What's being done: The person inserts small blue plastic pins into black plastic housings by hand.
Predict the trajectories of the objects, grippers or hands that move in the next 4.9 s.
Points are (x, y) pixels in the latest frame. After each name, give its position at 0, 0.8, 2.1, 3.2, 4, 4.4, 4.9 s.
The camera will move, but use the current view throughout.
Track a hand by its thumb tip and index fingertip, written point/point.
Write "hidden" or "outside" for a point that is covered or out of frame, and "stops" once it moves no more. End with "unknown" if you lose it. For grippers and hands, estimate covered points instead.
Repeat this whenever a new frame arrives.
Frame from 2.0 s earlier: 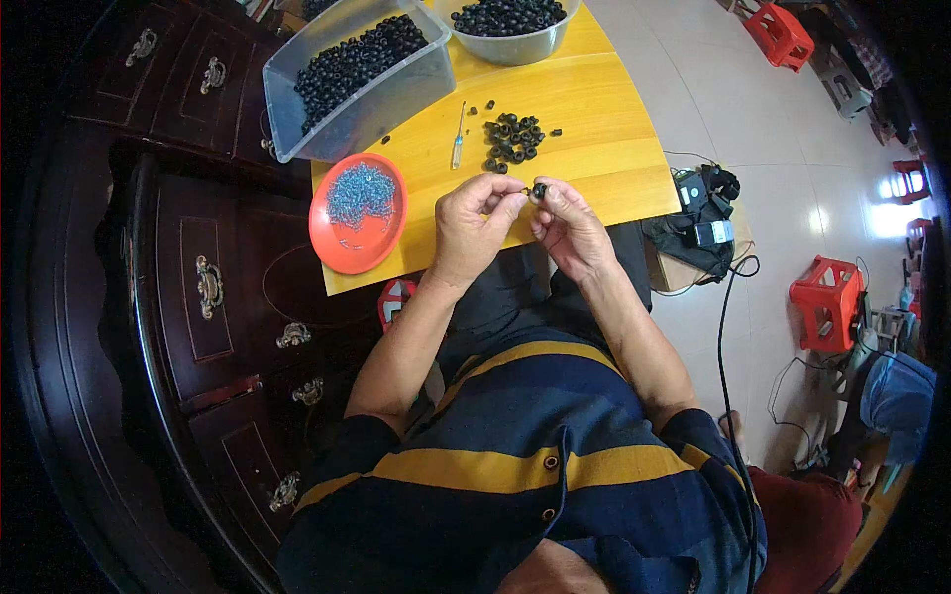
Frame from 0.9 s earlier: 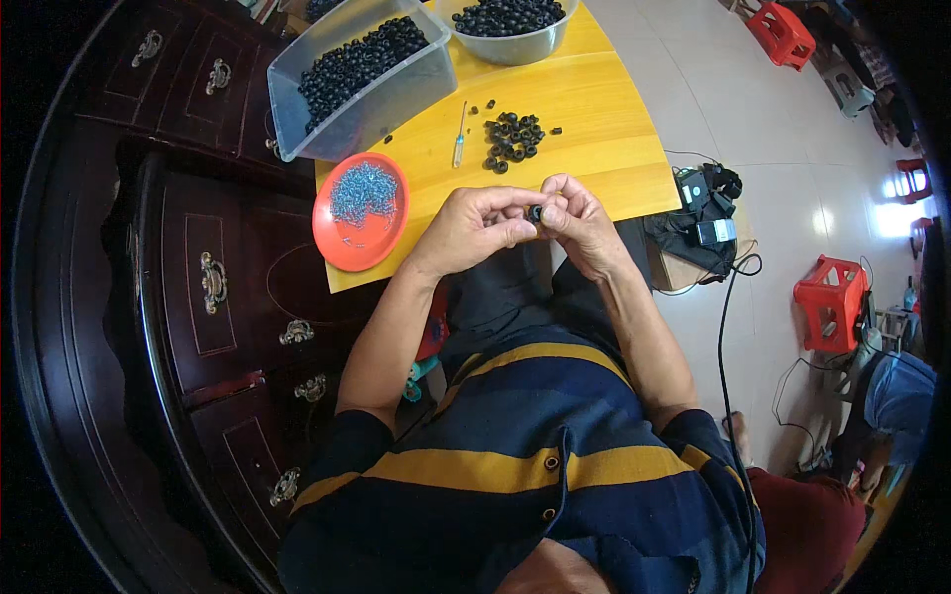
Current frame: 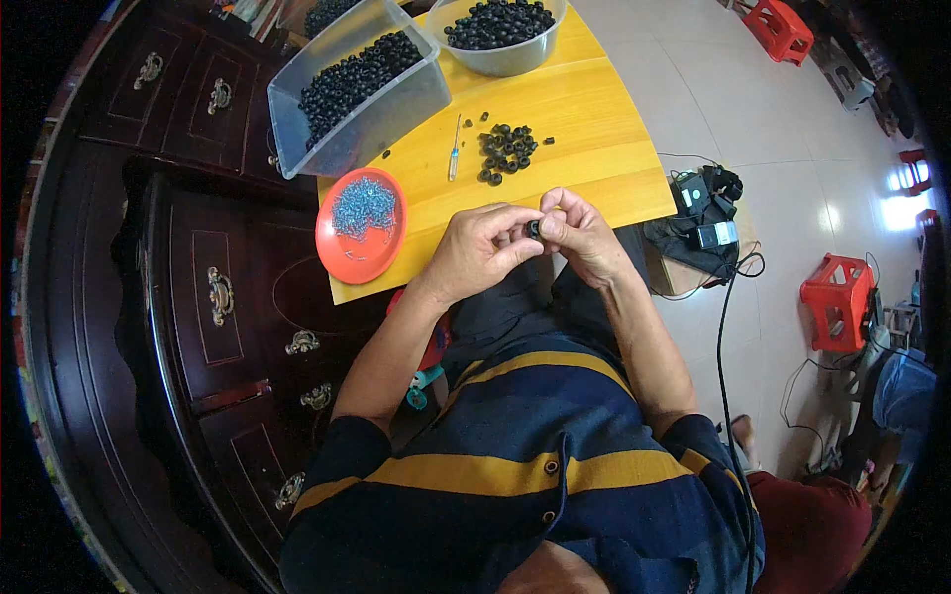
black plastic ring housing: (533, 229) (523, 212) (500, 182) hidden hidden hidden hidden
left hand: (536, 243)/(542, 222) (527, 222)/(531, 214) (508, 193)/(500, 171) (534, 154)/(524, 149) (532, 174)/(526, 167) (556, 168)/(549, 157) (573, 168)/(568, 161)
right hand: (545, 220)/(545, 212) (566, 182)/(570, 178) (576, 182)/(579, 180) (576, 183)/(579, 182) (575, 183)/(578, 184) (578, 181)/(579, 181) (587, 179)/(587, 176)

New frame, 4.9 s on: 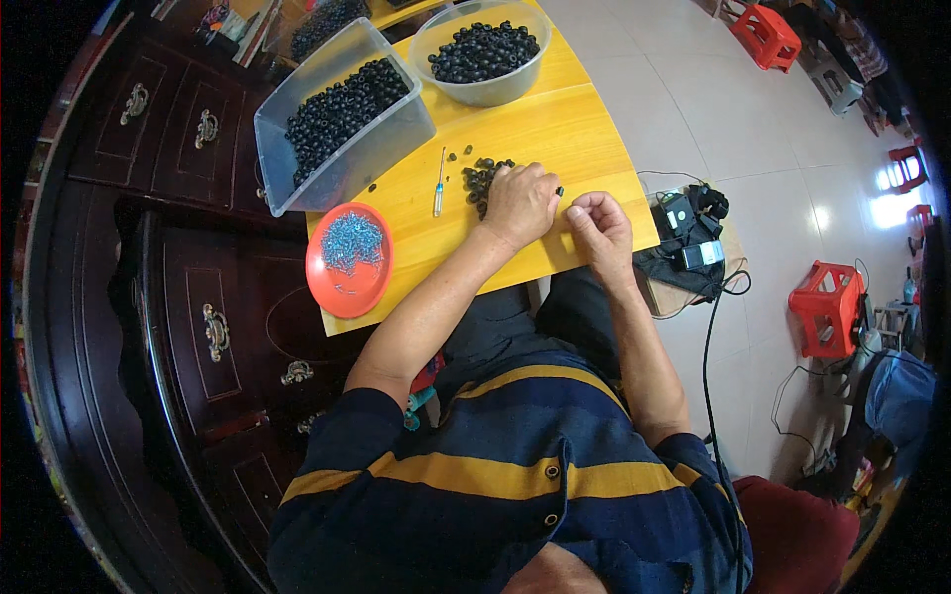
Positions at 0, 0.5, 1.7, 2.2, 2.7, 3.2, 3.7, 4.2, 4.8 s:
small blue pin: hidden hidden hidden hidden hidden (378, 273) (430, 271) (468, 266) (476, 261)
left hand: (556, 198)/(552, 191) (563, 197)/(558, 192) (390, 267)/(384, 257) (380, 272)/(376, 269) (382, 266)/(382, 264) (375, 275)/(370, 275) (422, 275)/(422, 270) (456, 269)/(462, 263) (469, 264)/(475, 256)
right hand: (570, 211)/(570, 207) (600, 206)/(599, 202) (467, 256)/(467, 259) (471, 254)/(471, 257) (472, 255)/(471, 255) (472, 253)/(471, 255) (474, 262)/(471, 256) (486, 255)/(480, 254) (489, 260)/(480, 253)

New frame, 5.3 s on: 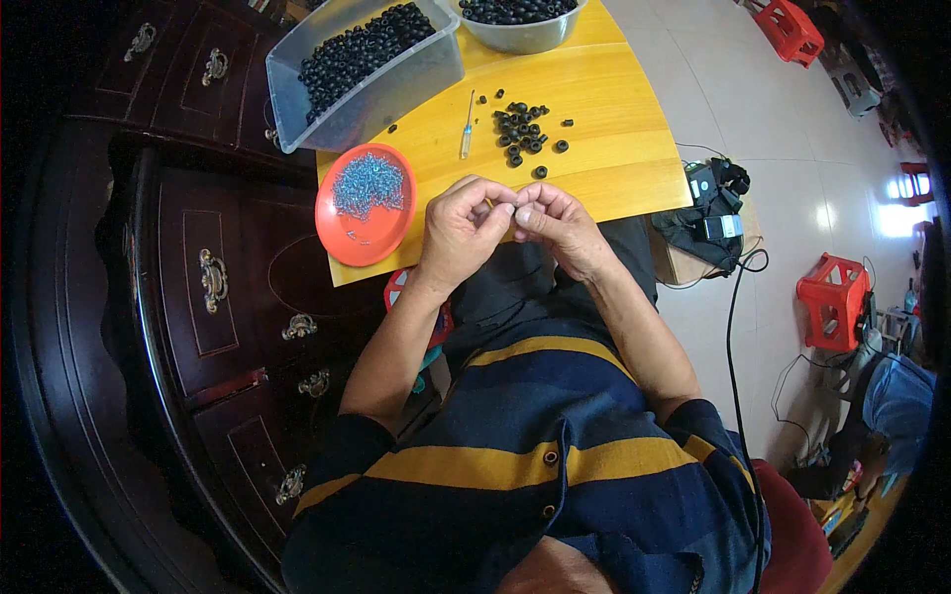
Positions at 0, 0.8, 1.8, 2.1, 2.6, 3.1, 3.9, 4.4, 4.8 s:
small black plastic insert: (516, 208) (525, 198) stops
small blue pin: (513, 205) (519, 201) (524, 202) (525, 202) (524, 201) (523, 201) (525, 200) (527, 195) (528, 190)
right hand: (521, 209)/(514, 204) (536, 190)/(529, 189) (536, 196)/(529, 194) (537, 196)/(530, 194) (534, 198)/(531, 194) (534, 203)/(532, 198) (535, 203)/(532, 192) (532, 198)/(526, 205) (537, 192)/(529, 204)

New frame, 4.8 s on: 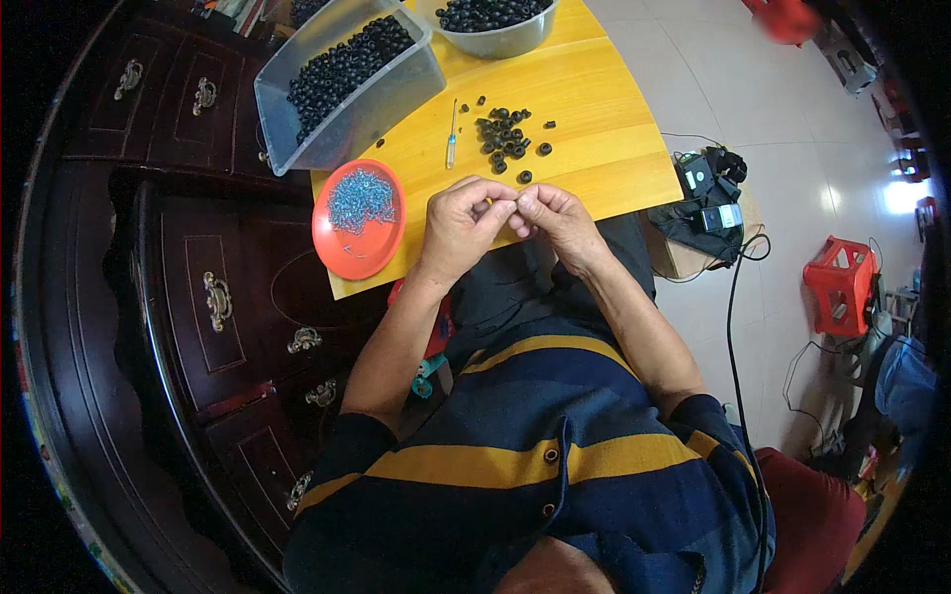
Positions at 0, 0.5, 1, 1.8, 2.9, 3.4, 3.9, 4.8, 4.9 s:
black plastic ring housing: (544, 148) (544, 148) (544, 148) (544, 148) (548, 153) (550, 179) (531, 185) (522, 190) (522, 189)
small black plastic insert: (515, 201) (519, 193) (529, 189) (550, 179) (567, 189) hidden hidden hidden hidden
left hand: (508, 204)/(509, 196) (515, 202)/(519, 184) (513, 195)/(518, 184) (514, 191)/(516, 185) (545, 159)/(547, 151) (553, 187)/(563, 170) (511, 182)/(516, 159) (524, 199)/(527, 185) (525, 195)/(527, 181)
right hand: (521, 198)/(514, 210) (529, 187)/(520, 201) (539, 183)/(531, 195) (559, 176)/(554, 178) (573, 171)/(557, 172) (562, 177)/(554, 188) (544, 178)/(536, 189) (532, 186)/(524, 198) (533, 183)/(524, 195)

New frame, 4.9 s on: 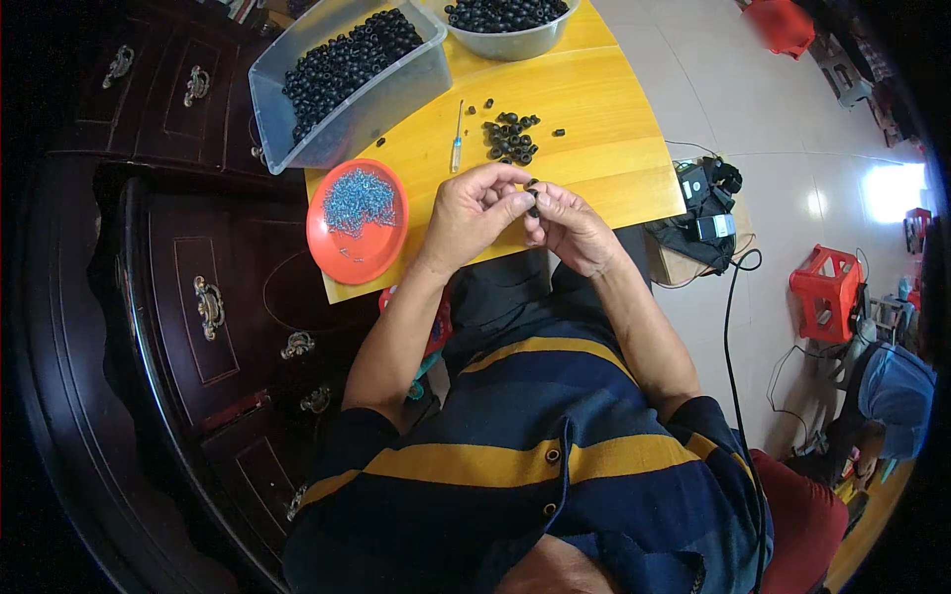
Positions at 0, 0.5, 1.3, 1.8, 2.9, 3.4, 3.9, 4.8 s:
black plastic ring housing: (532, 198) (536, 184) (545, 187) (544, 186) (545, 208) (545, 220) stops
left hand: (536, 205)/(538, 190) (538, 205)/(524, 195) (509, 194)/(510, 181) (526, 199)/(528, 188) (537, 217)/(537, 205) (543, 236)/(554, 209) stops
right hand: (544, 192)/(533, 204) (550, 181)/(541, 195) (559, 184)/(542, 190) (558, 184)/(547, 193) (552, 199)/(553, 216) (556, 216)/(539, 224) stops

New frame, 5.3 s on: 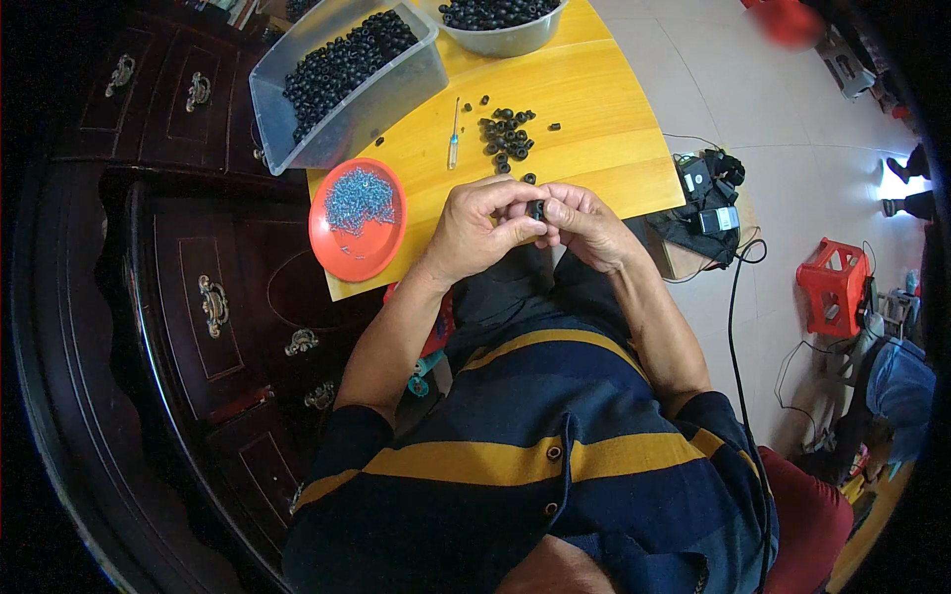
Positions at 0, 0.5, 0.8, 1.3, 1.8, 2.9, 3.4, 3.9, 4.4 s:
black plastic ring housing: (536, 209) (538, 212) (536, 207) (536, 193) (539, 189) (538, 196) (534, 195) (533, 224) (533, 229)
left hand: (539, 226)/(544, 198) (541, 231)/(552, 202) (546, 229)/(554, 198) (537, 210)/(538, 183) (533, 201)/(530, 190) (535, 208)/(530, 195) (527, 206)/(521, 196) (538, 246)/(548, 211) (537, 251)/(541, 216)
right hand: (549, 201)/(525, 210) (553, 204)/(527, 216) (549, 203)/(524, 207) (552, 184)/(543, 201) (552, 184)/(542, 199) (550, 191)/(542, 207) (545, 191)/(539, 205) (545, 219)/(529, 228) (545, 227)/(517, 232)

